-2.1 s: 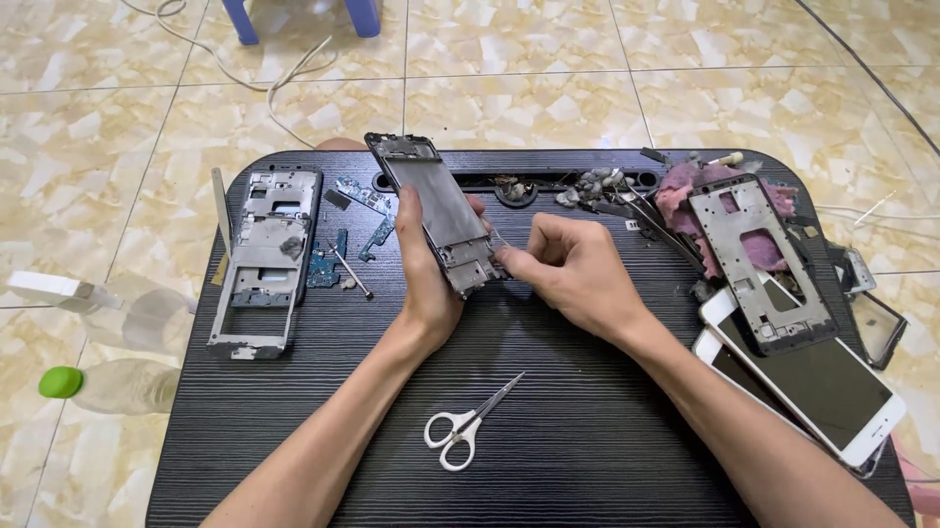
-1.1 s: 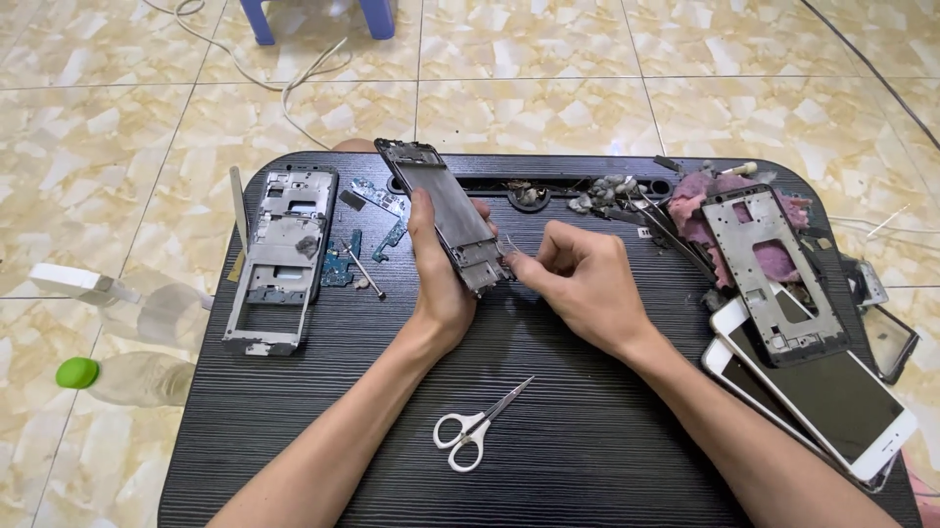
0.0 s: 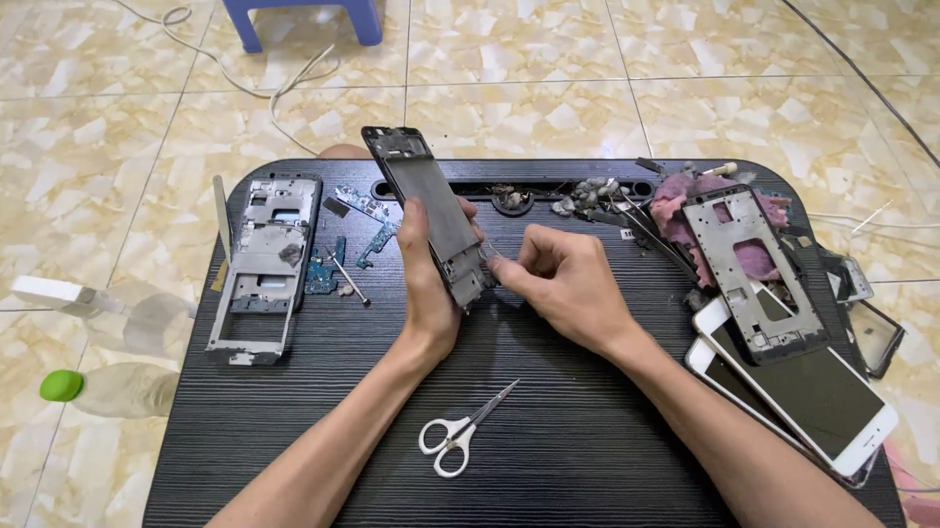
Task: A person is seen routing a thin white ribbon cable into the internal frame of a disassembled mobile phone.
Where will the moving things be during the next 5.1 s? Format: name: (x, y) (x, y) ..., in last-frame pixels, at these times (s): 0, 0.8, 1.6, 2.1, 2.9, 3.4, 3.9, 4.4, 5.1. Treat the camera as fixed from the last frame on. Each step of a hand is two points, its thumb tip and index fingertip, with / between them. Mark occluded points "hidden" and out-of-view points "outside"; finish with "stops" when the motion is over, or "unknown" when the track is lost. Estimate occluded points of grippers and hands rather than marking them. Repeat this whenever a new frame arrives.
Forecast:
left hand: (398, 200)/(470, 213) (378, 191)/(458, 206) (386, 195)/(463, 209) (394, 196)/(469, 208) (398, 197)/(471, 209) (398, 199)/(472, 209) (399, 203)/(472, 210) (405, 202)/(477, 210) (409, 202)/(474, 210)

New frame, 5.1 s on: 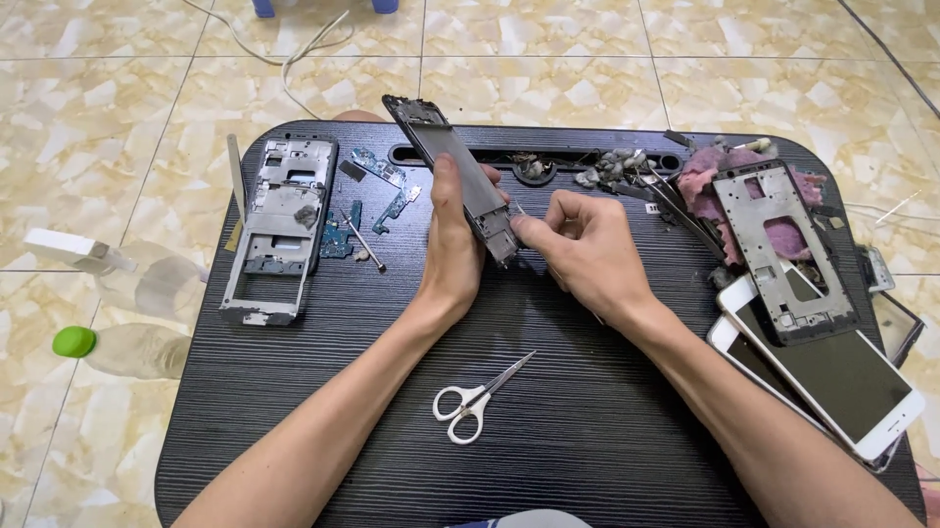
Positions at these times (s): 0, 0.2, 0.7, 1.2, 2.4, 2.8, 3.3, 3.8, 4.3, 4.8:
left hand: (432, 162)/(496, 178) (434, 161)/(499, 178) (429, 159)/(497, 176) (425, 159)/(494, 177) (424, 158)/(494, 177) (419, 157)/(491, 177) (413, 152)/(491, 175) stops

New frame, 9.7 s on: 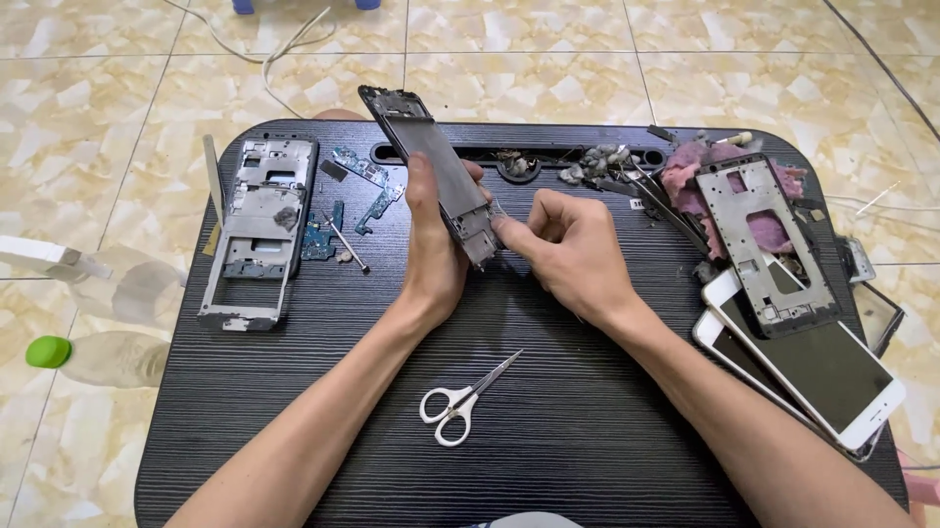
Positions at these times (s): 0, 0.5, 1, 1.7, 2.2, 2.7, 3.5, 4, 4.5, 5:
left hand: (402, 158)/(479, 172) (392, 154)/(475, 171) (388, 149)/(477, 170) (388, 147)/(479, 169) (385, 143)/(478, 166) (373, 138)/(473, 160) (376, 135)/(476, 162) stops

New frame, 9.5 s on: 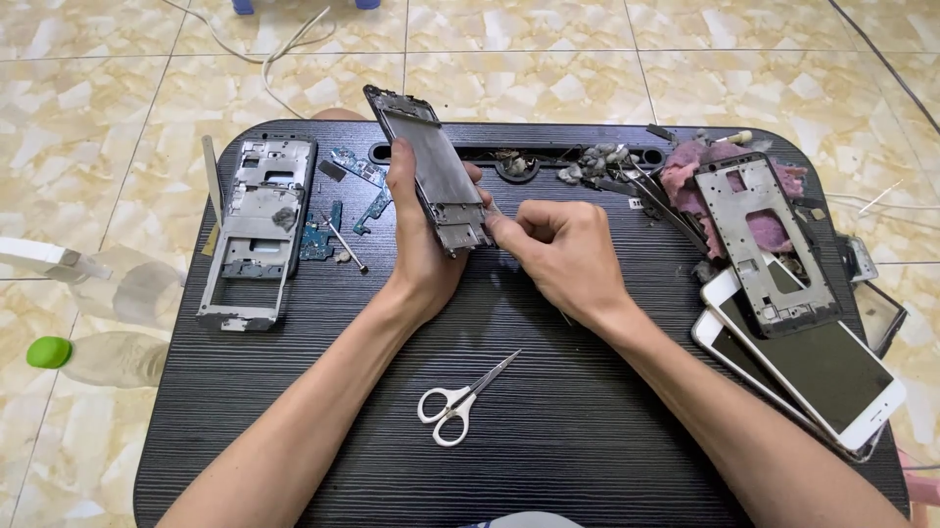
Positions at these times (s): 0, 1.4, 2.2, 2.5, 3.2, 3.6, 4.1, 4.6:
thin metal pry tool: (532, 267) (536, 268) (538, 265) (537, 230) (552, 198) (556, 204) (552, 184) (541, 193)
thin white cable: (491, 210) (490, 214) (494, 203) (492, 194) (497, 184) (501, 184) (501, 175) (490, 183)
left hand: (377, 138)/(470, 165) (378, 137)/(472, 169) (392, 135)/(481, 148) (446, 188)/(473, 139) (464, 158)/(451, 159) (479, 152)/(461, 160) (465, 176)/(464, 159) (380, 147)/(469, 142)
right hand: (489, 220)/(519, 266) (496, 228)/(519, 264) (508, 217)/(521, 257) (510, 223)/(515, 238) (537, 197)/(513, 177) (550, 201)/(515, 186) (552, 191)/(519, 177) (531, 197)/(499, 191)

